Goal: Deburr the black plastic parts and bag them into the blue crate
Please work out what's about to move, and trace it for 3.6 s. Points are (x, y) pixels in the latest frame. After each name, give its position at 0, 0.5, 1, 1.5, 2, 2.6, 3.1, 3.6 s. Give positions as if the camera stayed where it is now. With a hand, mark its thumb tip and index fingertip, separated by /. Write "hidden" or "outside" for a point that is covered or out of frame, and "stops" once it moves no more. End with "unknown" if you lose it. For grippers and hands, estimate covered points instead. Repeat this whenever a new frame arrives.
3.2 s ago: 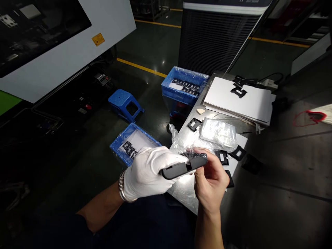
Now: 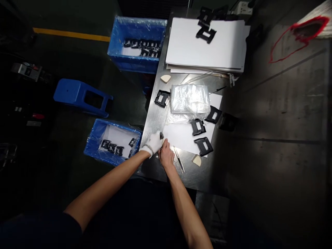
black plastic part: (161, 136) (162, 139) (164, 134) (165, 137) (144, 147) (103, 186) (109, 173) (126, 160)
beige wedge sponge: (164, 142) (165, 144) hidden hidden hidden (156, 147) stops
left hand: (162, 141)/(161, 138) (163, 142)/(162, 140) (164, 142)/(162, 141) (165, 142)/(163, 141) (140, 140)/(147, 139) (74, 190)/(104, 160) (84, 168)/(114, 151) (120, 155)/(127, 145)
right hand: (161, 150)/(166, 140) (162, 150)/(166, 140) (164, 150)/(166, 141) (165, 150)/(165, 141) (163, 152)/(165, 141) (162, 151)/(167, 141) (161, 152)/(167, 141) (154, 147)/(169, 141)

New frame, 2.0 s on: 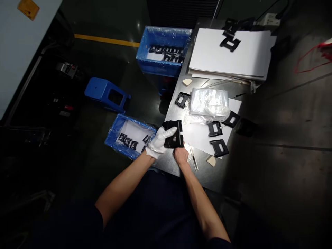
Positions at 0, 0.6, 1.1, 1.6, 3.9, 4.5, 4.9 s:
black plastic part: (173, 134) (157, 152) (158, 145) (161, 142) (178, 139) (178, 138) (176, 136)
left hand: (173, 128)/(175, 129) (147, 147)/(152, 137) (147, 137)/(158, 131) (160, 136)/(160, 131) (181, 140)/(178, 139) (185, 138)/(180, 138) unknown
right hand: (178, 147)/(181, 137) (178, 146)/(183, 137) (177, 146)/(183, 137) (171, 141)/(185, 137) (173, 146)/(180, 138) stops

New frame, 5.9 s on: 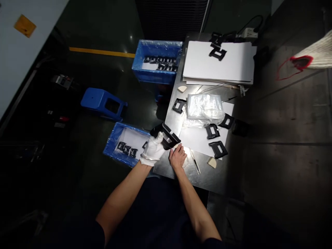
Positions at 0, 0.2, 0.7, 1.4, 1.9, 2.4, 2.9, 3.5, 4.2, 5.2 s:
black plastic part: (167, 136) (145, 168) (158, 197) (184, 248) (180, 244) (179, 193) (191, 199) (183, 194) (168, 213) (171, 209)
clear plastic bag: hidden hidden outside outside (227, 240) (229, 200) (223, 172) (200, 168) (210, 183) (211, 184)
beige wedge sponge: (176, 147) (172, 154) stops
left hand: (164, 129)/(170, 131) (126, 176)/(137, 162) (139, 218)/(148, 189) outside/(182, 247) (172, 248)/(169, 222) (190, 194)/(184, 186) (199, 202)/(196, 194) (190, 182)/(188, 176) (146, 180)/(156, 198) (145, 179)/(159, 194)
right hand: (172, 150)/(180, 144) (174, 152)/(182, 145) (178, 213)/(177, 195) (203, 245)/(204, 245) (235, 211)/(230, 206) (234, 182)/(222, 180) (264, 160)/(240, 165) (212, 174)/(215, 164) (215, 184)/(220, 176) (220, 180)/(222, 175)

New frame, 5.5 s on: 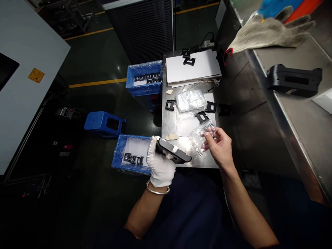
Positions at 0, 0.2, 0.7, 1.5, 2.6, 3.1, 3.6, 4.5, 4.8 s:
black plastic part: (174, 151) (174, 153) (174, 155) (187, 157) (175, 158) (180, 158) (183, 166) (176, 155) (179, 151)
clear plastic bag: (201, 139) (200, 139) (200, 139) (195, 141) (198, 136) (185, 151) (189, 166) (178, 155) (180, 152)
left hand: (154, 135)/(160, 145) (155, 137)/(159, 147) (153, 139)/(157, 147) (190, 144)/(191, 145) (179, 149)/(177, 144) (184, 157)/(180, 151) (182, 173)/(183, 164) (176, 149)/(172, 147) (179, 155)/(176, 150)
right hand: (204, 132)/(207, 132) (202, 132)/(205, 132) (201, 133)/(203, 132) (201, 132)/(204, 139) (202, 136)/(202, 139) (184, 150)/(185, 151) (188, 159)/(190, 163) (187, 158)/(186, 161) (182, 155)/(182, 157)

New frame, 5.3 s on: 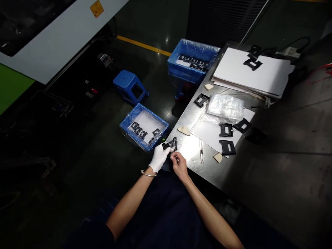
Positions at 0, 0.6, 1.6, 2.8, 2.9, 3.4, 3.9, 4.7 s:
black plastic part: (171, 145) (157, 140) (138, 140) (147, 138) (148, 138) (144, 136) stops
clear plastic bag: (172, 145) (157, 139) (138, 141) (147, 138) (148, 138) (144, 136) stops
black plastic part: (151, 141) (151, 141) (151, 141) (152, 141) (153, 141) (145, 131) (145, 145) (156, 155)
clear plastic bag: (151, 141) (151, 141) (151, 141) (152, 141) (153, 141) (144, 131) (145, 146) (155, 152)
left hand: (171, 148)/(172, 146) (153, 146)/(154, 143) (131, 135)/(137, 138) unknown
right hand: (173, 156)/(172, 159) (152, 147)/(152, 149) (133, 128)/(135, 132) (146, 142)/(155, 140) (146, 142)/(153, 140) (141, 133)/(146, 130) (151, 132)/(150, 140) (163, 158)/(170, 154)

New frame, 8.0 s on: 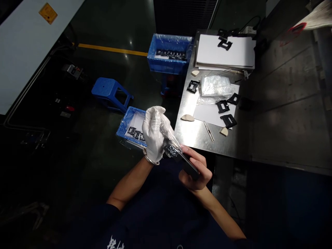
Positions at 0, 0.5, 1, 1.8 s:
black plastic part: (184, 160) (177, 157) (171, 154) (189, 153)
clear plastic bag: (169, 138) (178, 149) (187, 159) (199, 157)
right hand: (182, 165)/(195, 162) (181, 174)/(192, 146) (190, 164)/(188, 158) (207, 161)/(203, 156)

